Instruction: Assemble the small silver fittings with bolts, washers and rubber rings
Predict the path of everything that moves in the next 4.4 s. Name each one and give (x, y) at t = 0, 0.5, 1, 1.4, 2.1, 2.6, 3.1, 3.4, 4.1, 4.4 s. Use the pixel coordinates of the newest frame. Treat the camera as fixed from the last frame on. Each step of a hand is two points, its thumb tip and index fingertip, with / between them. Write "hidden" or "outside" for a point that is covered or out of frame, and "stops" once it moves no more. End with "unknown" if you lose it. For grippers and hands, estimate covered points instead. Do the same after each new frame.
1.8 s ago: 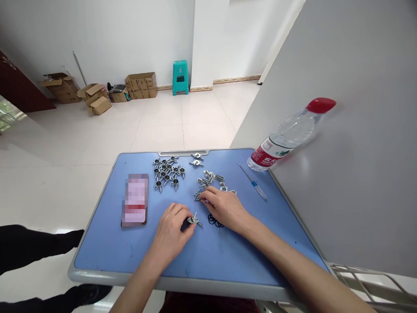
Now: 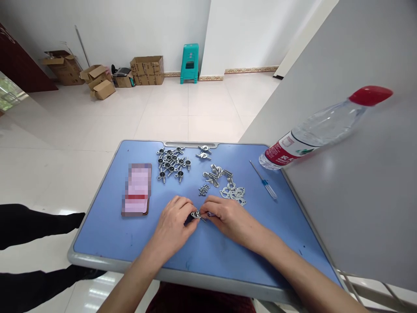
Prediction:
small screwdriver with black and white handle: hidden hidden (228, 196) (216, 206) (210, 209) (207, 211) (207, 210) (207, 211) (215, 210) (219, 210)
right hand: (209, 212)/(202, 218) (209, 210)/(205, 213) (224, 193)/(218, 206) (216, 204)/(210, 214) (215, 210)/(200, 201) (211, 209)/(201, 203) (211, 211)/(199, 200) (212, 207)/(201, 200) (213, 210)/(204, 208) (212, 210)/(205, 207)

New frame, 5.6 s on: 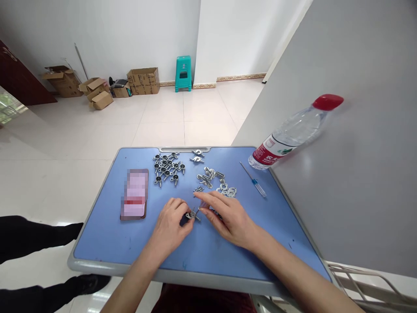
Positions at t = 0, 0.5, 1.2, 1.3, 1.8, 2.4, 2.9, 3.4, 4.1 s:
small screwdriver with black and white handle: (201, 207) (200, 208) (206, 209) (206, 207) (206, 206) (207, 204) (201, 207) (201, 207) (211, 201)
right hand: (205, 209)/(193, 196) (203, 210)/(190, 201) (202, 209)/(193, 204) (202, 207)/(194, 203) (204, 207)/(196, 203) (208, 205)/(199, 197) (207, 205)/(196, 197) (205, 209)/(193, 197) (211, 203)/(203, 195)

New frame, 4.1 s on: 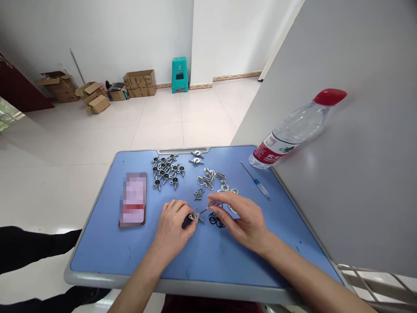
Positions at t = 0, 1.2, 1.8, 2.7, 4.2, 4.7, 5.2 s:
silver fitting with black center: (195, 216) (193, 217) (192, 217) (193, 219) (193, 222) stops
left hand: (192, 217)/(195, 218) (189, 218)/(192, 219) (193, 225)/(190, 217) (182, 224)/(194, 215) (193, 221)/(196, 222) stops
right hand: (213, 207)/(205, 199) (204, 197)/(203, 200) (204, 215)/(201, 220) (209, 206)/(206, 210) (203, 218)/(201, 222) (202, 219)/(200, 224) (201, 219)/(199, 226)

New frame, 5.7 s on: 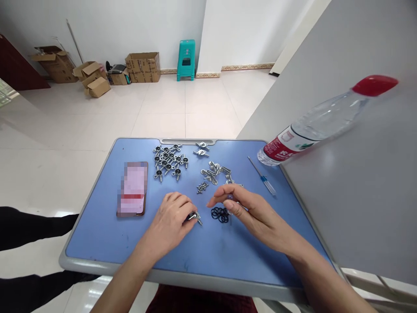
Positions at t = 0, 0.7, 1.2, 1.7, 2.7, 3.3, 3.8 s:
small screwdriver with black and white handle: (227, 197) (214, 207) (210, 210) (205, 212) (205, 213) (203, 211) hidden
right hand: (225, 200)/(214, 199) (216, 207)/(207, 208) (208, 217)/(195, 213) (211, 212)/(194, 198) (209, 211)/(194, 200) (207, 206)/(196, 202) (207, 214)/(191, 208)

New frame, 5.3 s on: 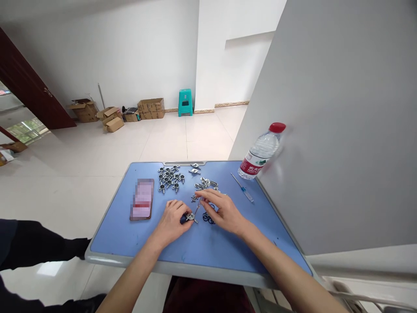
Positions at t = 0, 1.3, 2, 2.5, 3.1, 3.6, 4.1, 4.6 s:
right hand: (202, 201)/(193, 196) (200, 200)/(199, 199) (199, 200)/(200, 200) (194, 203)/(189, 200) (190, 209)/(183, 206) (195, 204)/(184, 197) (196, 204)/(184, 194) (192, 205)/(184, 204)

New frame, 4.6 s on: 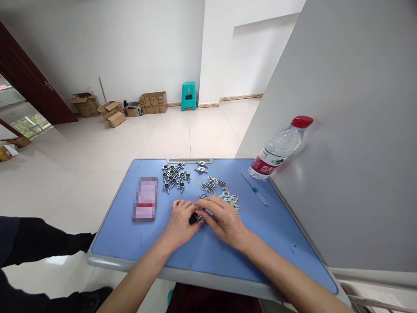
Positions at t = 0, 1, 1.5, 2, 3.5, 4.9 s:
small screwdriver with black and white handle: hidden hidden (222, 201) (210, 208) (210, 210) hidden
right hand: (201, 209)/(193, 207) (203, 208)/(194, 203) (215, 200)/(206, 195) (213, 205)/(203, 202) (208, 206)/(204, 210) (206, 207)/(200, 211)

